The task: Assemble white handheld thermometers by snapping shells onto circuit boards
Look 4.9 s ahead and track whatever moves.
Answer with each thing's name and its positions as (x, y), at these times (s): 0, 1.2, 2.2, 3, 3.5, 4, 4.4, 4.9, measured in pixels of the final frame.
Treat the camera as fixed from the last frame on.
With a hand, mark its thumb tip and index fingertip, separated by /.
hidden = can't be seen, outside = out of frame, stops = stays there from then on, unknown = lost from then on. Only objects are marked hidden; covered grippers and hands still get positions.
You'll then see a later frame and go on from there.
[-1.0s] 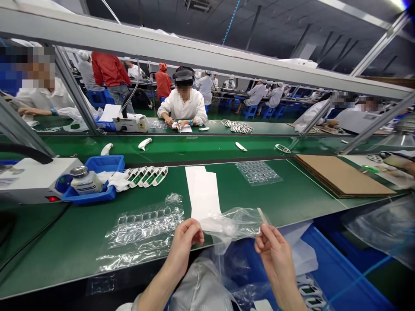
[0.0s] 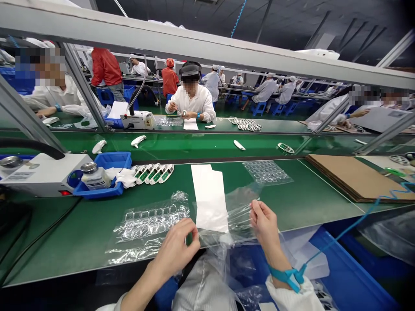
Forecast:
clear plastic bag: (227, 222) (235, 219) (250, 203) (261, 208) (248, 204) (244, 209) (248, 211) (252, 213)
left hand: (194, 231)/(195, 240) (205, 220)/(202, 208) (238, 178)/(235, 182) (250, 180)/(250, 184) (256, 229)/(254, 209) (258, 201)/(247, 183) (258, 204)/(246, 185) (258, 204)/(244, 184)
right hand: (252, 201)/(251, 208) (246, 195)/(248, 192) (303, 231)/(308, 234) (256, 186)/(252, 186) (238, 166)/(237, 168) (235, 166)/(237, 169) (257, 173)/(254, 175) (264, 246)/(261, 251)

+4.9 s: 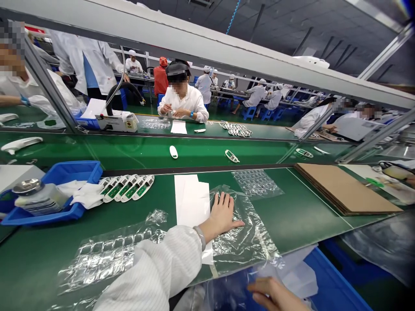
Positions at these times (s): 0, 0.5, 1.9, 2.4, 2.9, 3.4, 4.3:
clear plastic bag: (241, 235) (230, 234) (220, 231) (161, 291) stops
white thermometer front shell: (174, 152) (174, 152) (174, 152) (133, 149) (161, 185) (161, 191) (161, 191)
thermometer body with green circuit board: (231, 156) (231, 156) (231, 156) (201, 156) (190, 159) hidden hidden
left hand: (247, 223)/(233, 197) (245, 223)/(232, 197) (236, 266)/(238, 255) (145, 159)/(142, 155) (163, 199)/(164, 203) (144, 272)/(154, 257) (112, 307)/(132, 292)
right hand: (254, 282)/(250, 287) (211, 178)/(211, 182) (224, 191)/(219, 190) (207, 159)/(208, 157) (199, 162)/(199, 164) (150, 229)/(145, 231) outside

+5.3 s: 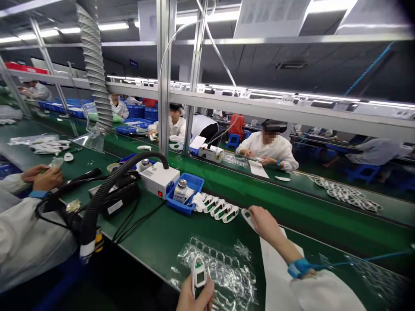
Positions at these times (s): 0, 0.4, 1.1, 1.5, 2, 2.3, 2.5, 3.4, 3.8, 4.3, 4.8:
white thermometer front shell: (249, 218) (227, 303) (219, 296) (221, 300) (220, 304) (215, 308) (200, 303) (78, 294) (74, 291) outside outside
thermometer body with green circuit board: (198, 278) (208, 291) (203, 285) (205, 289) (204, 291) (198, 294) (179, 295) outside outside outside outside
left hand: (211, 274)/(208, 281) (224, 296)/(220, 293) (217, 292)/(213, 290) (220, 297)/(214, 296) (219, 299)/(214, 299) (215, 301)/(210, 303) (201, 300)/(196, 300) (47, 291)/(75, 296) (47, 288)/(74, 293) (79, 292)/(100, 291) (109, 293)/(122, 287)
right hand: (252, 214)/(248, 213) (233, 269)/(227, 253) (242, 262)/(244, 271) (226, 270)/(229, 284) (225, 273)/(228, 286) (218, 280)/(226, 286) (197, 291)/(201, 288) (85, 268)/(76, 296) (81, 268)/(72, 290) (121, 295)/(108, 308) outside/(127, 307)

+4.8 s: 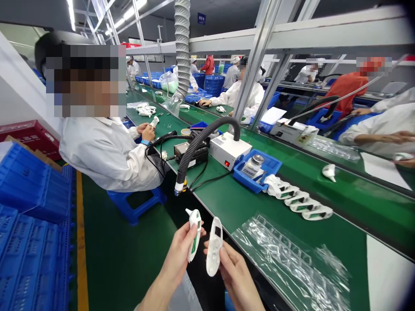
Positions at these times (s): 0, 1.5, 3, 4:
white thermometer front shell: (214, 247) outside outside (404, 307)
thermometer body with green circuit board: (194, 235) (297, 292) (410, 298) (393, 303)
left hand: (199, 223)/(204, 223) outside/(324, 295) outside outside
right hand: (219, 247)/(208, 238) outside outside outside

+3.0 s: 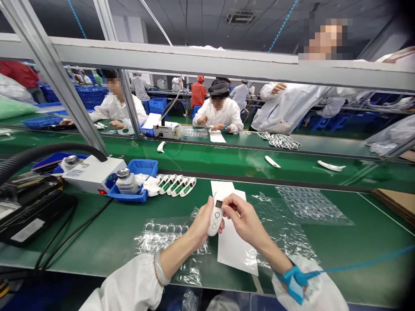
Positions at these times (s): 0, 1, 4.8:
white thermometer front shell: (216, 215) (205, 231) (78, 169)
thermometer body with green circuit board: (213, 217) (202, 233) (77, 170)
white thermometer front shell: (273, 162) (273, 162) (214, 157)
left hand: (212, 195)/(225, 216) (215, 209)/(220, 226) unknown
right hand: (224, 205)/(225, 212) (213, 210)/(218, 214) (215, 158)/(218, 158)

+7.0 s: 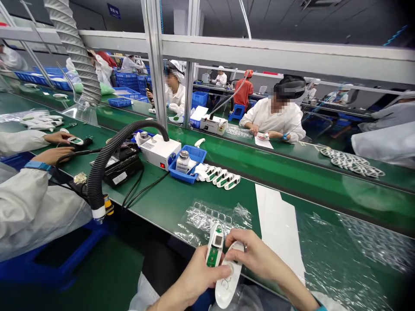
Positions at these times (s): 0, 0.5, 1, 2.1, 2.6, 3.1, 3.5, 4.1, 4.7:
white thermometer front shell: (229, 275) (218, 263) (210, 250) (211, 252) (202, 255) (134, 248) (124, 245) (110, 241) (140, 259)
thermometer body with green circuit board: (215, 246) (206, 241) (196, 234) (195, 236) (186, 238) (95, 259) (88, 251) (87, 248) (103, 263)
left hand: (237, 271)/(226, 261) (225, 255)/(219, 255) (214, 243)/(208, 244) (215, 244)/(207, 244) (206, 247)/(200, 250) (93, 249)/(114, 249) (84, 238)/(108, 241) (85, 234)/(111, 233) (103, 247)/(123, 240)
right hand: (225, 252)/(230, 251) (230, 237)/(231, 248) (233, 213)/(233, 218) (216, 229)/(220, 240) (205, 236)/(213, 236) (129, 231)/(130, 243) unknown

